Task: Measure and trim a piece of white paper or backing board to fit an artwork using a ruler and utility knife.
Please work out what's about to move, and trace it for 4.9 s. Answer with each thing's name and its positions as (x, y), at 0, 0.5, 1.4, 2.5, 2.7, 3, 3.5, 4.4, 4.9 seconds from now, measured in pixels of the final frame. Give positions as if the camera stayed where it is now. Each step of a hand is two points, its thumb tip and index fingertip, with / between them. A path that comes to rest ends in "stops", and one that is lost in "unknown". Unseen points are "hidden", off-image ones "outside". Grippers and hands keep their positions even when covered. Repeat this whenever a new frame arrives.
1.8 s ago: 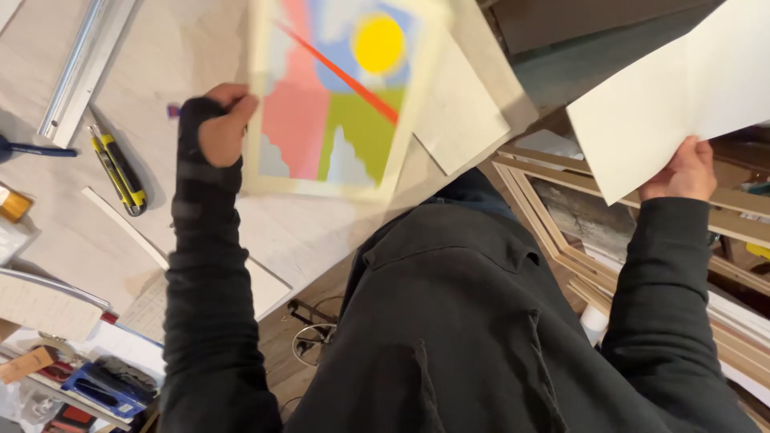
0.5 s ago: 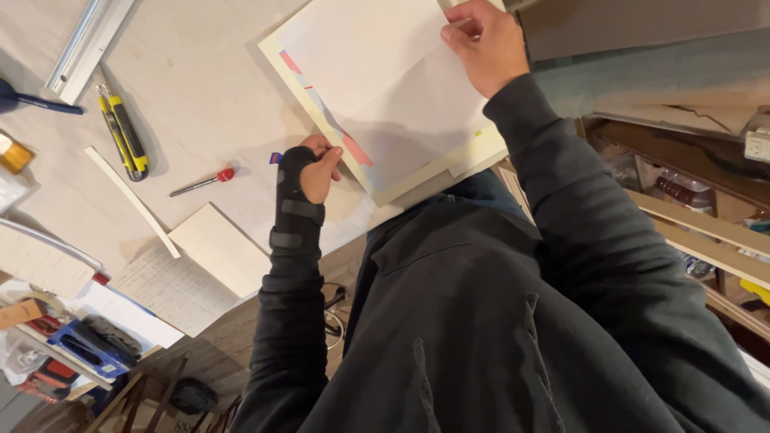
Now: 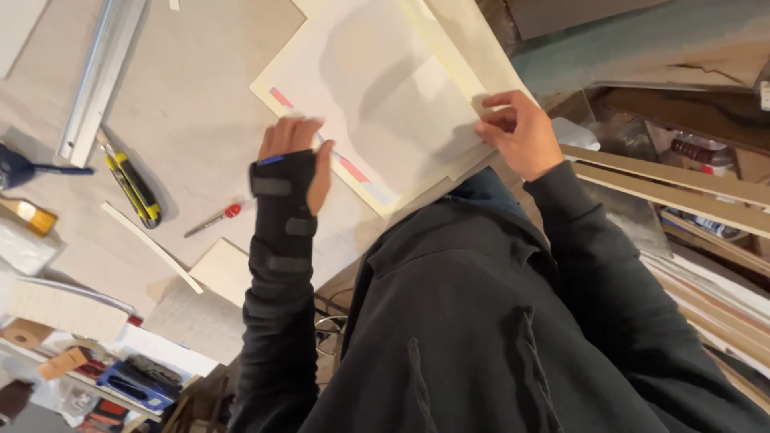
creased white paper sheet: (375, 94) (388, 97) (389, 91) (393, 92) (391, 92) (390, 93) (388, 91) stops
left hand: (329, 145)/(319, 122) (401, 122)/(418, 77) stops
right hand: (477, 125)/(489, 101) (489, 131)/(491, 126) (489, 132)/(491, 126) (532, 123)/(535, 130) (520, 133)/(523, 139) (513, 134)/(517, 135) (494, 119)/(501, 113) (439, 69)/(453, 52) (440, 65)/(452, 51)

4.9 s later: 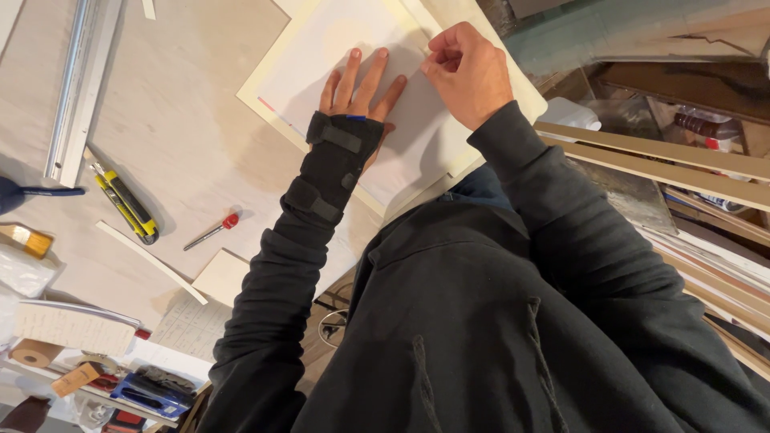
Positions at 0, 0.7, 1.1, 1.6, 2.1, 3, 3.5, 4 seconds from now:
creased white paper sheet: (371, 90) (357, 75) (329, 115) stops
handwritten paper notebook: (77, 327) (77, 327) (77, 327) (77, 327) (77, 327) (107, 301) (120, 315) (211, 324)
left hand: (390, 127)/(403, 80) (383, 134)/(387, 81) (331, 178)/(281, 143) (346, 205)/(317, 189) (265, 297)/(232, 295) (102, 308)/(106, 300) (143, 339)/(139, 327) (277, 290)/(254, 272)
right hand: (426, 63)/(438, 48) (414, 45)/(425, 28) (439, 45)/(451, 36) (443, 100)/(438, 86) (430, 109)/(429, 102) (300, 289)/(300, 279) (260, 306)/(255, 278) (280, 301)/(264, 274)

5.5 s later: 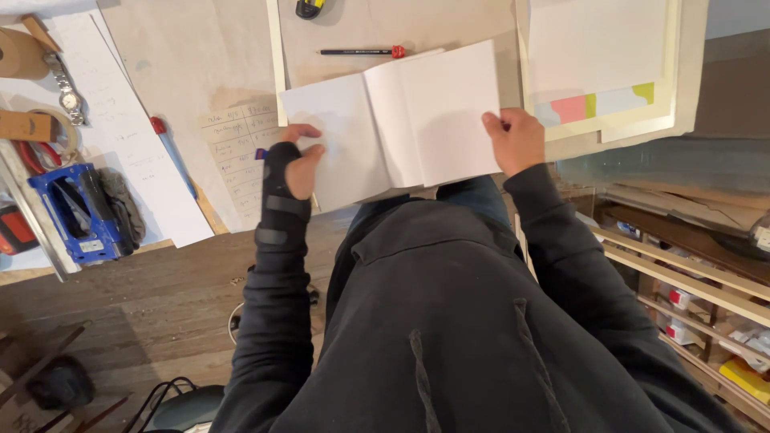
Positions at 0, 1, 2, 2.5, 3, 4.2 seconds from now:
handwritten paper notebook: (355, 132) (318, 145) (399, 106) stops
folded bundle of white pages: (448, 114) (454, 105) (410, 117) (417, 122) (418, 122) (313, 113)
left hand: (318, 149)/(317, 138) (282, 164)/(289, 132) (410, 138)/(406, 143) (414, 144)/(403, 143) (418, 145)/(406, 145) (256, 147)/(254, 156)
right hand: (484, 118)/(496, 127) (493, 116)/(504, 133) (416, 152)/(417, 141) (423, 154)/(420, 148) (422, 155)/(422, 151) (484, 129)/(488, 127)

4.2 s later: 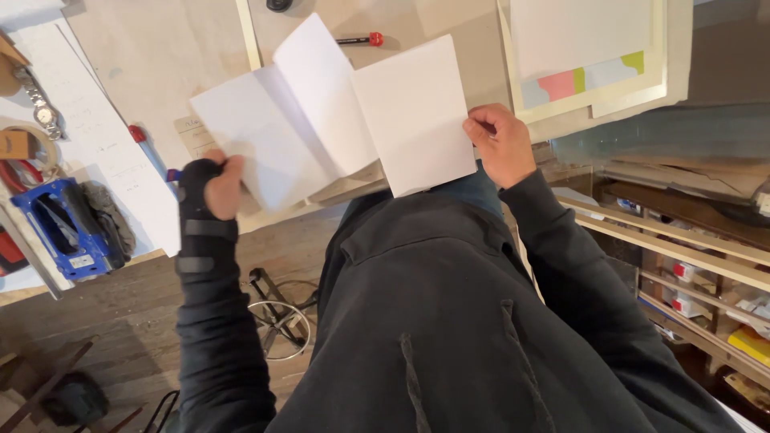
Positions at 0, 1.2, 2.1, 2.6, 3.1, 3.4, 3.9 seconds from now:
folded bundle of white pages: (289, 120) (599, 84) stops
creased white paper sheet: (415, 117) (503, 72) outside (700, 1) outside outside (589, 16)
left hand: (239, 157)/(237, 166) (419, 82)/(419, 61) outside outside outside outside outside
right hand: (467, 123)/(472, 121) (607, 79)/(618, 57) (641, 95)/(627, 96) (693, 102)/(688, 87) (604, 115)/(602, 107) (593, 118)/(590, 110) (590, 121)/(586, 113)

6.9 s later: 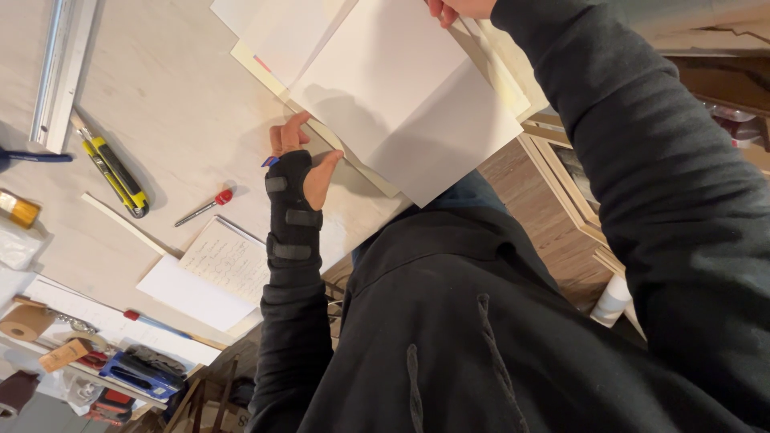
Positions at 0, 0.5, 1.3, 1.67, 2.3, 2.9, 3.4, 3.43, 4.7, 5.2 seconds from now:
creased white paper sheet: (289, 26) (289, 26) (301, 34) (307, 37) (316, 30) (320, 27) (322, 25) (323, 25) (336, 29) (347, 33)
creased white paper sheet: (407, 94) (406, 92) (415, 103) (415, 103) (433, 103) (442, 106) (446, 106) (447, 106) (464, 111) (472, 113)
left hand: (341, 156)/(307, 115) (338, 156)/(305, 113) (274, 49)/outside (282, 26)/outside (289, 20)/outside outside stops

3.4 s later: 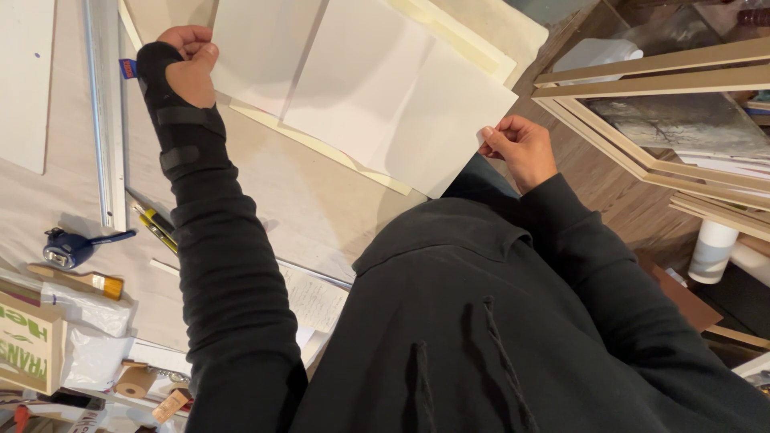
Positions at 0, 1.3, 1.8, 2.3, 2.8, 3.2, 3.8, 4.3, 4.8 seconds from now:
creased white paper sheet: (272, 51) (269, 52) (270, 53) (256, 41) stops
long metal ruler: (105, 84) (105, 84) (105, 84) (106, 70) (98, 66) (289, 133) (382, 64) (515, 35) (393, 52)
left hand: (209, 46)/(207, 34) (207, 46)/(205, 31) (207, 46)/(206, 31) (117, 135)/(91, 129) (49, 126)/(33, 118) (275, 124)/(302, 110) (332, 85)/(311, 53) (352, 103)/(338, 65) (352, 104)/(340, 60)
right hand: (488, 130)/(489, 135) (488, 131)/(489, 136) (488, 131)/(489, 136) (523, 142)/(512, 150) (515, 151)/(507, 157) (497, 163)/(500, 123) (520, 138)/(518, 128) (567, 91)/(563, 85) (504, 123)/(500, 116)

